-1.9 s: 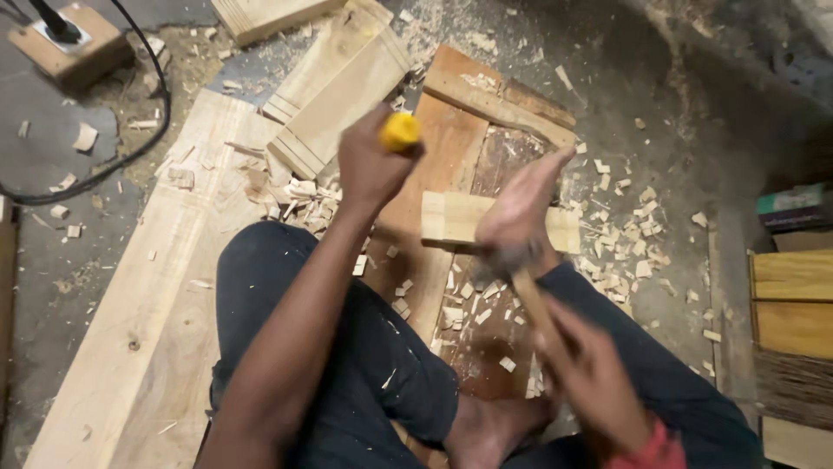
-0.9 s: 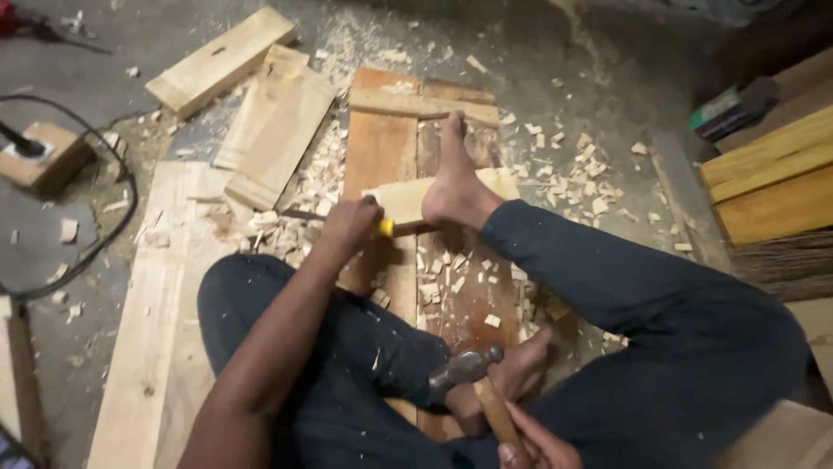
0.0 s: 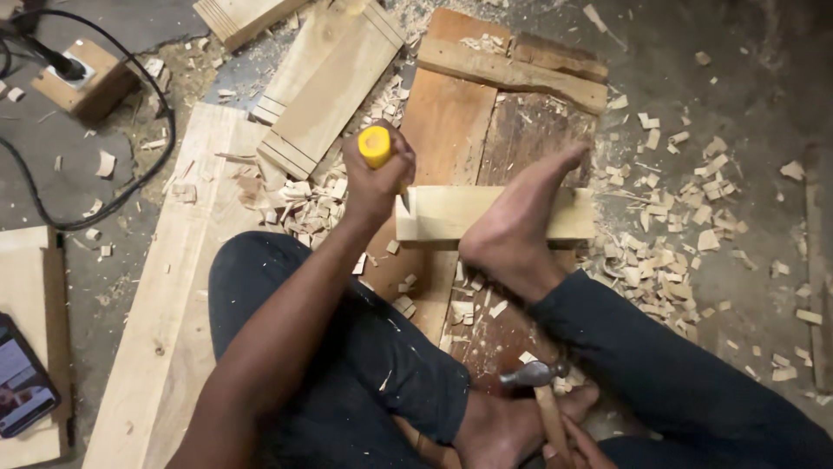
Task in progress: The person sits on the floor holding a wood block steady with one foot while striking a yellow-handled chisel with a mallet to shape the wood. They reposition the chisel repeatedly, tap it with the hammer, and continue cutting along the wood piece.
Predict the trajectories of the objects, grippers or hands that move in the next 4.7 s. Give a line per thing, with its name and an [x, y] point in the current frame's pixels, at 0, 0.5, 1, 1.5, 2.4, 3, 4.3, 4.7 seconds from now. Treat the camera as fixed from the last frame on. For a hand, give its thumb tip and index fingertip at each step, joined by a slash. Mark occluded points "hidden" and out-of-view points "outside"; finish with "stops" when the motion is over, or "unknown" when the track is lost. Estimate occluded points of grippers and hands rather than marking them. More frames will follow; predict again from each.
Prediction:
yellow-handled chisel: [381, 156] [390, 164] [393, 165] [399, 161] [411, 146] [415, 160] [420, 191] [361, 171]
ball-peen hammer with wooden handle: [551, 417] [551, 414] [550, 413] [551, 412] [489, 139] [707, 242] [619, 141] [551, 254]
left hand: [409, 158]/[402, 154] [422, 170]/[412, 168] [424, 173]/[414, 170] [430, 169]/[419, 169] [443, 156]/[433, 153] [444, 172]/[433, 173] [447, 205]/[437, 204] [403, 186]/[395, 180]
right hand: [477, 221]/[537, 153] [480, 218]/[531, 155] [484, 216]/[522, 159] [487, 212]/[514, 160] [529, 197]/[513, 133] [608, 201]/[626, 108] [528, 193]/[550, 100] [560, 295]/[567, 231]

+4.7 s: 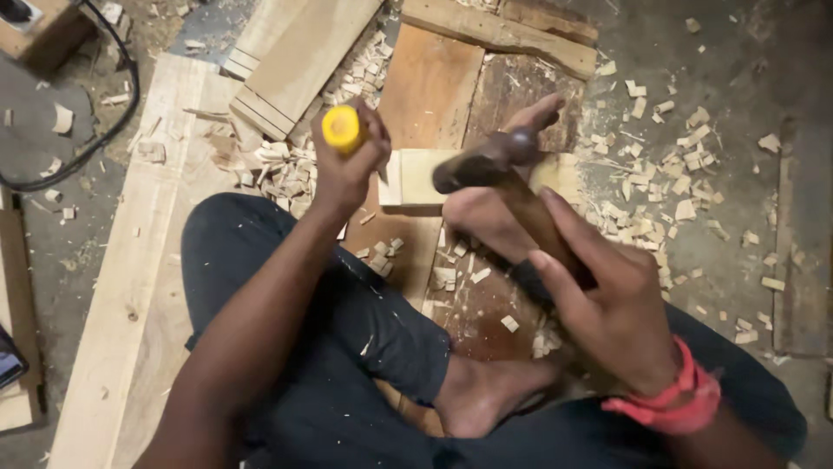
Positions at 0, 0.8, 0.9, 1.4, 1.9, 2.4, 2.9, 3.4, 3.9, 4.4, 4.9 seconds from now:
yellow-handled chisel: [342, 133] [386, 122] [392, 125] [399, 114] [409, 114] [411, 113] [396, 104] [405, 118] [410, 129] [416, 134] [407, 117]
ball-peen hammer with wooden handle: [534, 219] [553, 215] [551, 210] [569, 152] [485, 66] [483, 83] [471, 104] [519, 110] [474, 102] [497, 125] [545, 162]
left hand: [386, 150]/[378, 143] [416, 135]/[405, 133] [421, 138]/[409, 136] [428, 128]/[417, 126] [438, 132]/[426, 130] [439, 130]/[427, 125] [434, 114]/[424, 114] [436, 133]/[423, 129] [439, 148]/[428, 144] [440, 157]/[433, 149] [435, 136]/[425, 139]
right hand: [541, 259]/[550, 196] [554, 259]/[573, 200] [552, 254]/[571, 193] [553, 198]/[580, 141] [513, 144]/[591, 18] [504, 143]/[525, 66] [500, 160]/[490, 91] [533, 193]/[594, 83] [515, 174]/[574, 66] [524, 181]/[525, 121] [550, 226]/[558, 160]

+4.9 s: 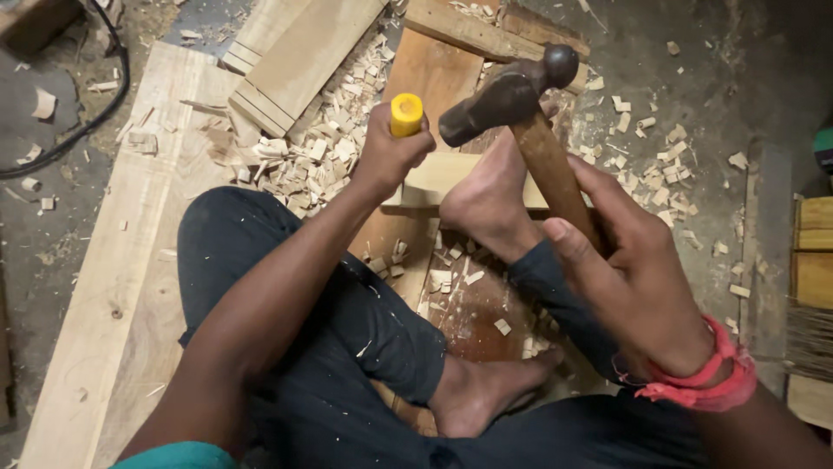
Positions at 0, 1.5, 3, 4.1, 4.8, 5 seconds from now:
yellow-handled chisel: [406, 120] [350, 190] [365, 129] [356, 144] [348, 149] [356, 157]
ball-peen hammer with wooden handle: [547, 169] [530, 214] outside outside [314, 58] [287, 53]
left hand: [433, 140]/[423, 142] [373, 190]/[359, 168] [367, 103]/[366, 107] [353, 121]/[350, 123] [337, 129]/[336, 131] [348, 134]/[340, 132]
right hand: [550, 230]/[557, 167] [529, 252]/[532, 259] [306, 16]/outside [304, 37]/outside [359, 84]/[321, 45] [346, 88]/[299, 30]

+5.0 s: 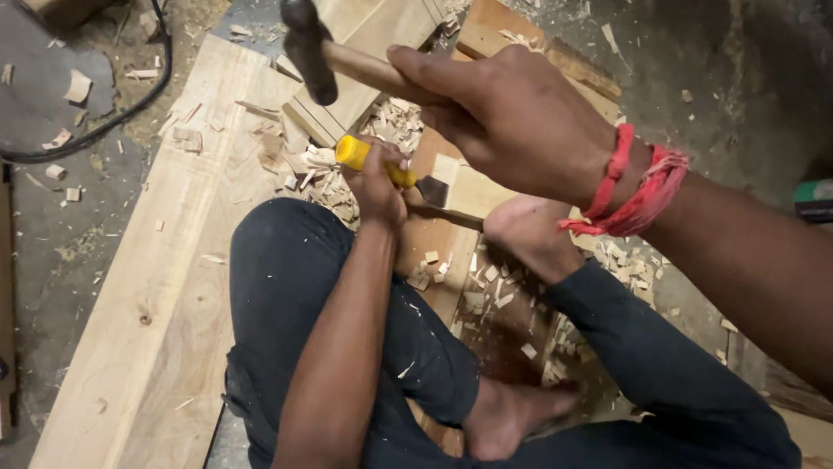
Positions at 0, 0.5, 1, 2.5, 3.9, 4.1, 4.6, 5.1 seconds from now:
yellow-handled chisel: [387, 169] [395, 171] [387, 172] [453, 132] [408, 144] [430, 209] [373, 324] [442, 353]
ball-peen hammer with wooden handle: hidden [364, 115] [367, 106] hidden [483, 380] [463, 374] [497, 381] [497, 381]
pale wood block with chiseled ends: [492, 195] [492, 195] [492, 195] [492, 195] [507, 166] [470, 172] [638, 269] [651, 333]
left hand: [381, 145]/[374, 142] [399, 148]/[394, 146] [378, 144]/[375, 152] [492, 135]/[480, 131] [439, 172]/[438, 146] [457, 210]/[453, 199] [424, 333]/[433, 320] [543, 401]/[572, 387]
right hand: [428, 114]/[396, 54] [429, 122]/[368, 90] [422, 131]/[386, 92] [589, 202]/[594, 125] [468, 333]/[467, 312] [491, 282]/[480, 266] [694, 107]/[696, 106] [697, 108]/[698, 107]

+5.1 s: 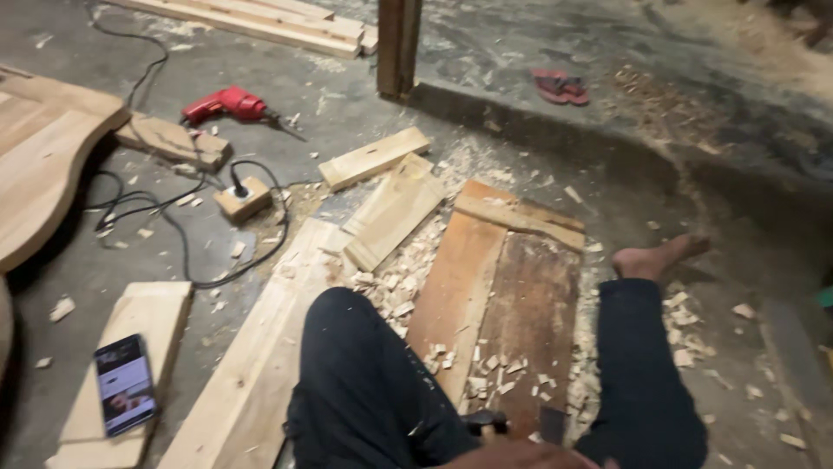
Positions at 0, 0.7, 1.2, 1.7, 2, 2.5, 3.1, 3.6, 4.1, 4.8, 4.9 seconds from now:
pale wood block with chiseled ends: [698, 450] outside stops
pale wood block with saw grooves: [379, 198] [370, 192] [378, 217] [514, 291] [484, 278] [526, 338] [437, 265] [411, 374] [471, 369] [464, 357] [477, 352]
left hand: outside/[578, 468] [352, 223]/[329, 219] [386, 241]/[375, 220] [481, 346]/[473, 304] [462, 316]/[453, 290] [512, 359]/[507, 325] [386, 284]/[389, 256] [309, 386]/[301, 363] [421, 354]/[405, 337] [398, 322]/[376, 314] [394, 317]/[373, 309]
right hand: [657, 229]/[664, 229] outside/[597, 464] [567, 448]/[553, 438] outside/[596, 457] [627, 466]/[610, 449] [625, 461]/[616, 445] [612, 457]/[606, 442] outside outside outside/[606, 467] outside

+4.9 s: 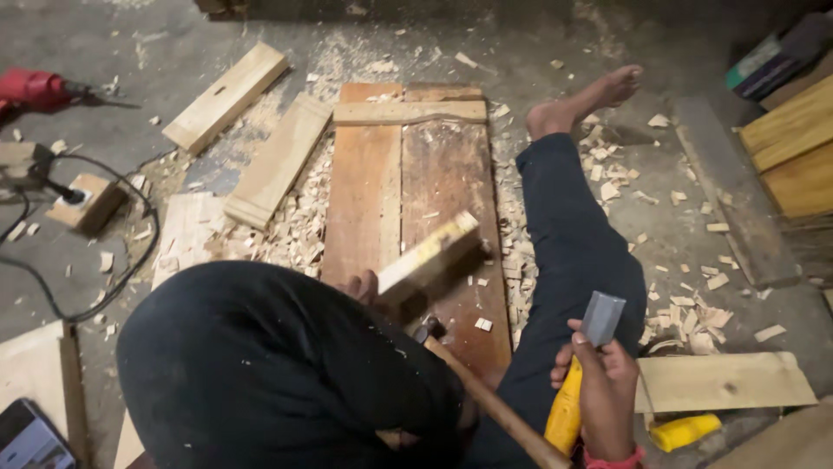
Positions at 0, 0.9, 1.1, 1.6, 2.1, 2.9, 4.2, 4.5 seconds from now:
yellow-handled chisel: [577, 379] [573, 347] [575, 340] [564, 353] [453, 369] [445, 362] [368, 206] [385, 202]
ball-peen hammer with wooden handle: [474, 387] [474, 387] [474, 387] [474, 387] hidden hidden [447, 306] [461, 253]
pale wood block with saw grooves: [424, 264] [378, 178] [378, 163] [383, 186] [390, 183] [386, 211] [371, 178] [371, 178]
left hand: [334, 263]/[310, 264] [385, 220]/[366, 175] [393, 200]/[371, 160] [377, 276]/[359, 255] [406, 253]/[389, 239] [392, 277]/[372, 251] [398, 213]/[384, 214] [414, 213]/[398, 213]
right hand: [576, 336]/[570, 322] [567, 329]/[563, 314] [567, 319]/[564, 310] [553, 313]/[553, 303] [436, 350]/[431, 337] [439, 340]/[427, 336] [470, 354]/[468, 303] [496, 240]/[500, 183]

